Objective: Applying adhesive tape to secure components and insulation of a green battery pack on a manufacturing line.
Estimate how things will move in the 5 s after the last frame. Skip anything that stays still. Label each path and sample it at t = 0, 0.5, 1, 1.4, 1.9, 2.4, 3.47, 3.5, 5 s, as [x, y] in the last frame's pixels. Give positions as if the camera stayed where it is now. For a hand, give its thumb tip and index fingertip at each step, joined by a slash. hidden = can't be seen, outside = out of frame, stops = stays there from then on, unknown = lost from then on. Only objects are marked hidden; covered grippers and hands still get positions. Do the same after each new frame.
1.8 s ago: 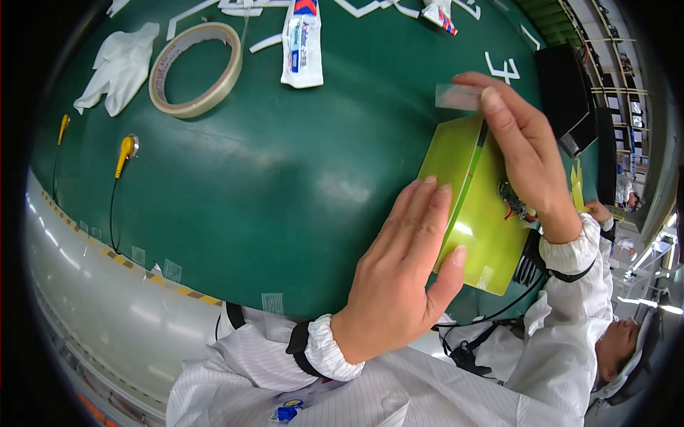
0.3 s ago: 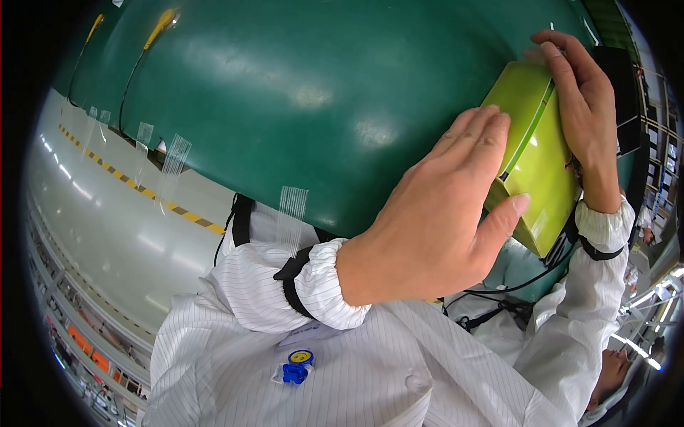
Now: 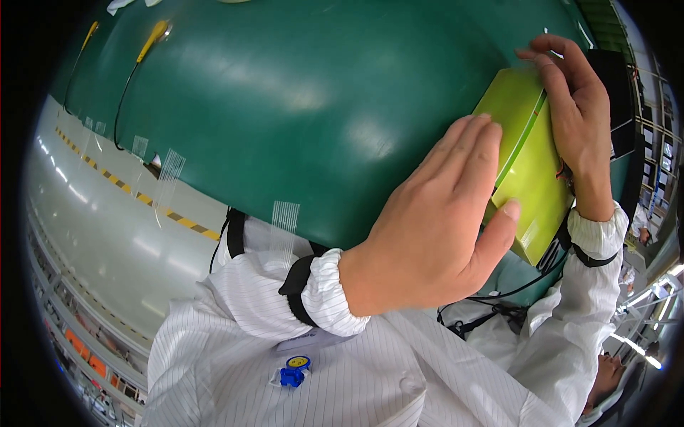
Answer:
green battery pack: [520, 162] [526, 163] [523, 163] [521, 164] [523, 156] [536, 159] [539, 164] [539, 164] [532, 160]
clear filament tape strip: [520, 60] [522, 56] [509, 50] [507, 55] [520, 76] [590, 64] [538, 115] [538, 114] [532, 133]
left hand: [510, 212]/[490, 132] [517, 209]/[494, 120] [511, 205]/[486, 124] [504, 201]/[491, 120] [506, 203]/[514, 121] [507, 207]/[520, 128] [505, 204]/[494, 115] [506, 203]/[493, 114] [505, 209]/[508, 129]
right hand: [544, 58]/[532, 42] [542, 56]/[528, 36] [534, 51]/[530, 40] [531, 55]/[534, 45] [541, 68]/[545, 53] [609, 78]/[616, 67] [563, 129]/[606, 85] [562, 130]/[605, 84] [557, 145]/[594, 75]

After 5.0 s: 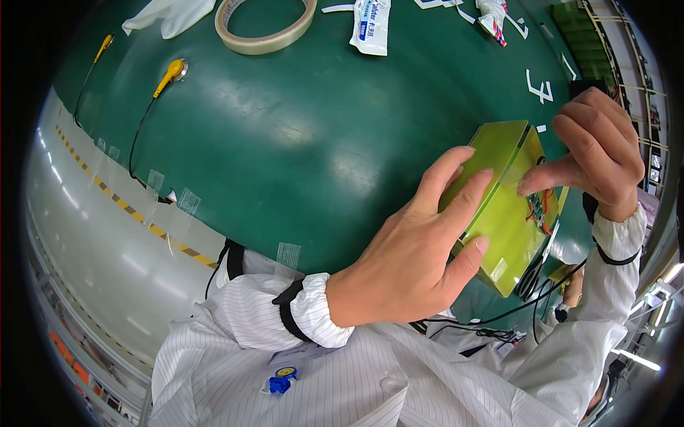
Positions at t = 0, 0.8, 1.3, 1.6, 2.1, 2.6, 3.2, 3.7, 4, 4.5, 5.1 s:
green battery pack: [504, 203] [513, 204] [509, 204] [505, 206] [507, 200] [504, 203] [502, 204] [504, 207] [503, 211] [506, 219] [501, 217]
clear filament tape strip: [507, 178] [509, 186] [509, 186] [509, 186] [509, 186] [506, 185] [506, 187] [503, 187] [495, 187] [509, 186] [509, 186]
left hand: [480, 246]/[484, 177] [476, 243]/[488, 170] [472, 249]/[482, 171] [471, 248]/[480, 171] [473, 245]/[482, 172] [475, 245]/[481, 173] [473, 243]/[479, 173] [470, 242]/[477, 172] [469, 238]/[478, 170] [466, 239]/[483, 170] [464, 259]/[460, 187]
right hand: [528, 187]/[563, 124] [541, 134]/[525, 112] [523, 148]/[504, 149] [522, 151]/[504, 149] [553, 163]/[555, 127] [524, 223]/[523, 184] [520, 223]/[521, 188] [541, 222]/[541, 197] [499, 191]/[537, 133] [496, 218]/[520, 134] [505, 213]/[505, 157]

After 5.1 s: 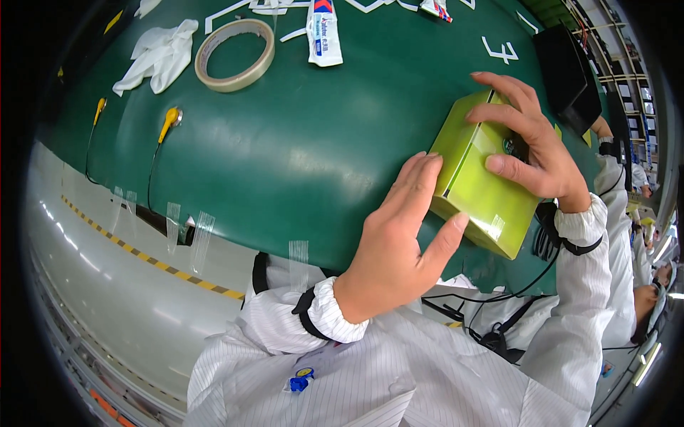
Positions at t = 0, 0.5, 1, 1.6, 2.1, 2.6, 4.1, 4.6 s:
green battery pack: [486, 174] [466, 184] [478, 180] [482, 180] [482, 175] [490, 170] [461, 140] [466, 141]
left hand: [462, 223]/[439, 156] [429, 224]/[422, 158] [430, 233]/[432, 169] [424, 236]/[438, 161] [419, 219]/[433, 154] [474, 215]/[422, 150] [500, 165]/[488, 88] [507, 163]/[491, 91]
right hand: [491, 170]/[476, 119] [453, 210]/[465, 121] [475, 216]/[505, 92] [473, 206]/[499, 92] [452, 194]/[492, 82] [472, 81]/[481, 101] [536, 140]/[507, 139] [494, 190]/[480, 174]

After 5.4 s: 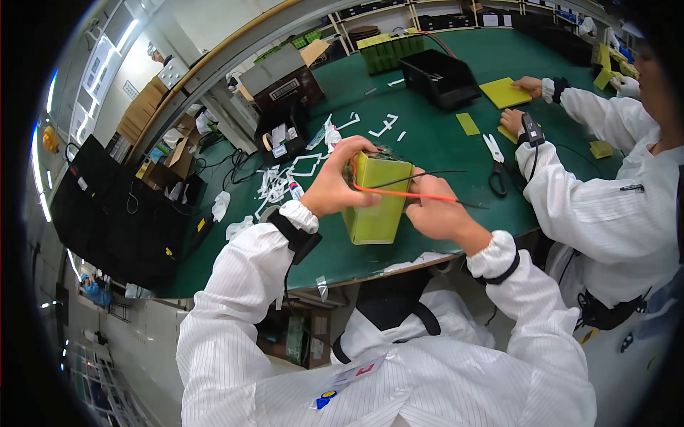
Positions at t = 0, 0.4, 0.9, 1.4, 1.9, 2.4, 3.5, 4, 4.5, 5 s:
green battery pack: [376, 197] [390, 183] [398, 190] [397, 190] [399, 183] [393, 198] [400, 201] [404, 201] [385, 200] [400, 194]
clear filament tape strip: [322, 287] [322, 287] [322, 287] [322, 287] [322, 287] [322, 287] [320, 289] [320, 273] [422, 229] [417, 219]
left hand: [375, 199]/[374, 151] [386, 230]/[392, 163] [376, 227]/[419, 132] [382, 226]/[426, 143] [371, 213]/[409, 177] [395, 210]/[420, 173] [412, 200]/[430, 167] [415, 196]/[429, 164] [379, 209]/[406, 186] [369, 203]/[401, 172]
right hand: [409, 206]/[391, 177] [409, 235]/[420, 192] [412, 230]/[422, 168] [407, 244]/[414, 176] [407, 229]/[414, 162] [403, 227]/[422, 222] [339, 290]/[331, 279] [332, 269]/[336, 268] [431, 244]/[437, 238] [413, 233]/[424, 225]

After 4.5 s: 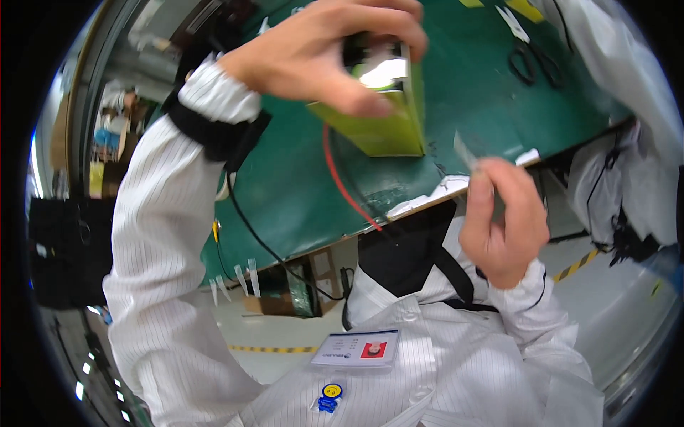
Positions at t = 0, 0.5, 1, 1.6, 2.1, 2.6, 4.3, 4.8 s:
green battery pack: [379, 101] [402, 89] [397, 87] [401, 85] [389, 96] [391, 106] [383, 95] [391, 75]
clear filament tape strip: [465, 153] [440, 132] [427, 137] [423, 142] [428, 145] [424, 152] hidden hidden
left hand: [369, 120]/[418, 70] [348, 113]/[397, 52] [345, 112]/[399, 53] [349, 111]/[403, 51] [388, 117]/[424, 49] [410, 134]/[454, 67] [388, 121]/[420, 52] [361, 117]/[411, 64]
right hand: [470, 171]/[484, 164] [432, 151]/[452, 138] [419, 159]/[434, 139] [408, 160]/[428, 142] [444, 119]/[440, 110] [432, 139]/[445, 130] [376, 141]/[418, 136] [407, 154]/[435, 137]

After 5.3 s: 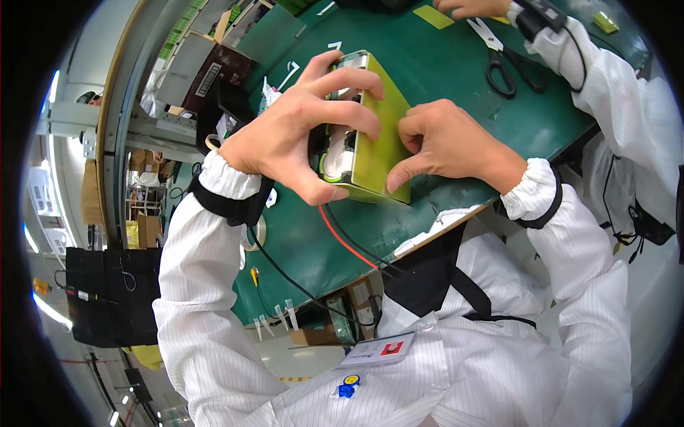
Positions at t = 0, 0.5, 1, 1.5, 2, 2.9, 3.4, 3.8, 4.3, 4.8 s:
green battery pack: [363, 133] [356, 130] [339, 164] [328, 175] [319, 190] [322, 188] [338, 169] [326, 169] [349, 157] [349, 157]
clear filament tape strip: [291, 314] [291, 314] [291, 314] [291, 314] [291, 314] [295, 270] [299, 243] [458, 181] [393, 165] [388, 173]
left hand: [333, 190]/[365, 137] [343, 195]/[310, 54] [346, 163]/[371, 110] [331, 178]/[371, 121] [322, 226]/[358, 168] [312, 217]/[341, 161] [324, 207]/[350, 158] [325, 177]/[358, 136] [320, 203]/[352, 163] [316, 203]/[348, 162]
right hand: [393, 188]/[428, 150] [397, 149]/[402, 83] [379, 171]/[397, 135] [391, 162]/[390, 150] [318, 284]/[306, 279] [295, 273]/[301, 273] [306, 240]/[309, 238] [481, 201]/[481, 178] [411, 193]/[408, 163] [403, 207]/[397, 175]

